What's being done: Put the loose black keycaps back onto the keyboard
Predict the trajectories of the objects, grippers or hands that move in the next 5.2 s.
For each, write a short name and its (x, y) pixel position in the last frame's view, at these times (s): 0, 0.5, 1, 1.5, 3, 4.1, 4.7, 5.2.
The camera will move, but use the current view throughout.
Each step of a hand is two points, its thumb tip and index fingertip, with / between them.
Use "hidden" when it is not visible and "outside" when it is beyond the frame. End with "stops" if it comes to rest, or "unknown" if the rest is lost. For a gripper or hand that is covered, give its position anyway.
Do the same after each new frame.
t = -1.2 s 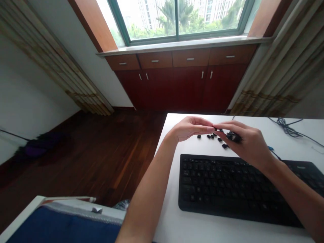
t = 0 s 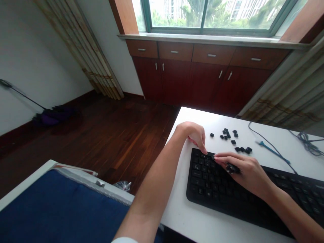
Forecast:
black pen-like tool: (232, 169) (232, 157) (247, 126) (240, 137) (254, 145) (251, 160) (237, 169) (236, 168)
black keycap: (222, 137) (222, 137) (222, 137) (224, 134) (239, 125) (228, 151) (218, 159) (219, 158)
left hand: (207, 155)/(202, 149) (208, 150)/(199, 146) (212, 134)/(209, 131) (215, 137)/(214, 135) (240, 129)/(245, 125) (229, 148)/(226, 140) (212, 142)/(207, 140) (213, 143)/(207, 139)
right hand: (226, 165)/(215, 161) (245, 138)/(254, 160) (232, 124)/(235, 133) (227, 137)/(226, 135) (244, 128)/(237, 132) (234, 156)/(230, 151) (231, 166)/(221, 161) (231, 167)/(219, 160)

